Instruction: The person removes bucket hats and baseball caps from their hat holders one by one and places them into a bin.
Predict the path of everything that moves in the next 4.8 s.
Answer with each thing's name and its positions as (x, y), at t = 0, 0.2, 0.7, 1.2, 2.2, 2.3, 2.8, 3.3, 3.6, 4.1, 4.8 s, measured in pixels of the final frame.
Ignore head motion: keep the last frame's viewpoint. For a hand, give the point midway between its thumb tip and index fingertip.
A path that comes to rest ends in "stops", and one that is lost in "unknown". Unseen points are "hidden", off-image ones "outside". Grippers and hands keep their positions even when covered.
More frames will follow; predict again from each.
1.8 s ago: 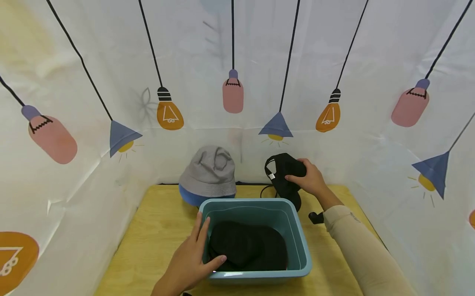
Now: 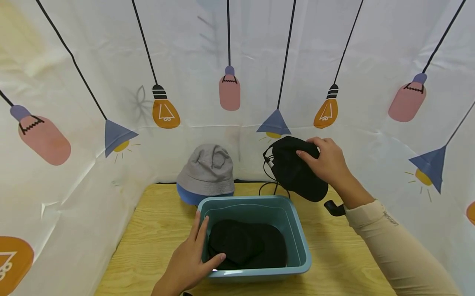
black baseball cap with white logo: (298, 168) (296, 168) (288, 177) (277, 189) (259, 214) (258, 216) (254, 230) (250, 238) (249, 240) (248, 243) (248, 245)
right hand: (305, 148) (302, 148) (293, 153) (279, 165) (255, 189) (253, 191) (246, 207) (241, 221) (241, 224) (240, 226) (234, 244)

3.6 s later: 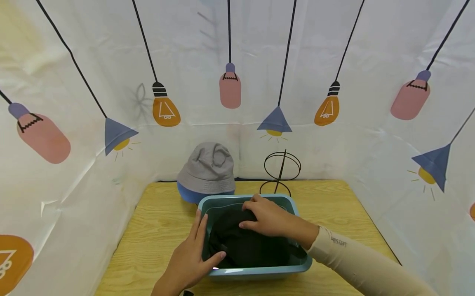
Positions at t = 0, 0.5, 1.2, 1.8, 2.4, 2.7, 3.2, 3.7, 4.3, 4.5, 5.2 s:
black baseball cap with white logo: (249, 238) (248, 242) (248, 244) (247, 249) (247, 249) (246, 249) (245, 252) (242, 254) (243, 252) (244, 252) (248, 244)
right hand: (241, 223) (240, 225) (234, 243) (232, 250) (238, 249) (238, 253) (234, 259) (233, 260) (233, 259) (232, 255) (254, 238)

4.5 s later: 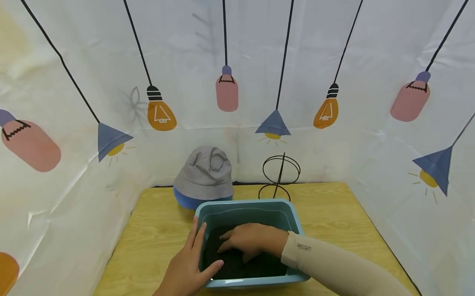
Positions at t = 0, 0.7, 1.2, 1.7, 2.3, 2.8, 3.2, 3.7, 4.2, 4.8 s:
black baseball cap with white logo: (243, 259) (247, 250) stops
left hand: (214, 242) (213, 243) (215, 243) (214, 244) (214, 244) (214, 242) (213, 243) (215, 243) (213, 236) (207, 205)
right hand: (231, 263) (253, 245) (274, 237) (281, 236) stops

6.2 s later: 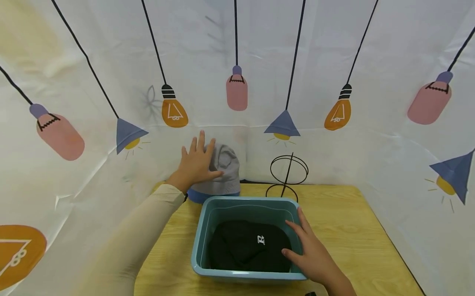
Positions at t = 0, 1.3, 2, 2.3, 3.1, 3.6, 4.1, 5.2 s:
gray bucket hat: (216, 170) (216, 171) (219, 164) (217, 158) (216, 149) (221, 152) (230, 165) (249, 218)

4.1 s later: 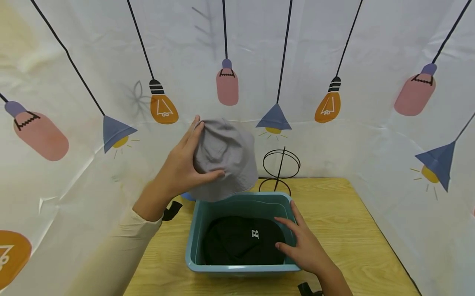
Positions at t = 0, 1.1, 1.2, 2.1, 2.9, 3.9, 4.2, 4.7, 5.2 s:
gray bucket hat: (222, 160) (243, 213) (244, 218) (243, 229) (241, 230) (244, 231) (244, 233) (244, 234) (245, 238)
left hand: (213, 149) (237, 199) (239, 203) (243, 211) (245, 213) (249, 220) (249, 221) (252, 224) (257, 239)

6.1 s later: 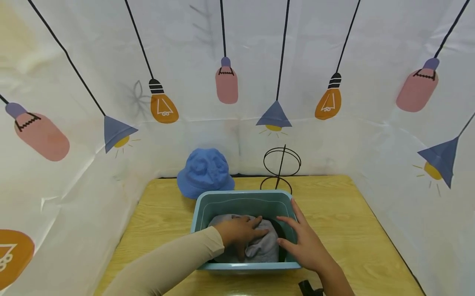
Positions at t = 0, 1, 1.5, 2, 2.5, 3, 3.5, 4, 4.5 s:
left hand: (259, 250) (252, 228) (251, 241) (252, 242) (251, 232) (251, 244) (250, 245) (251, 245) (257, 243)

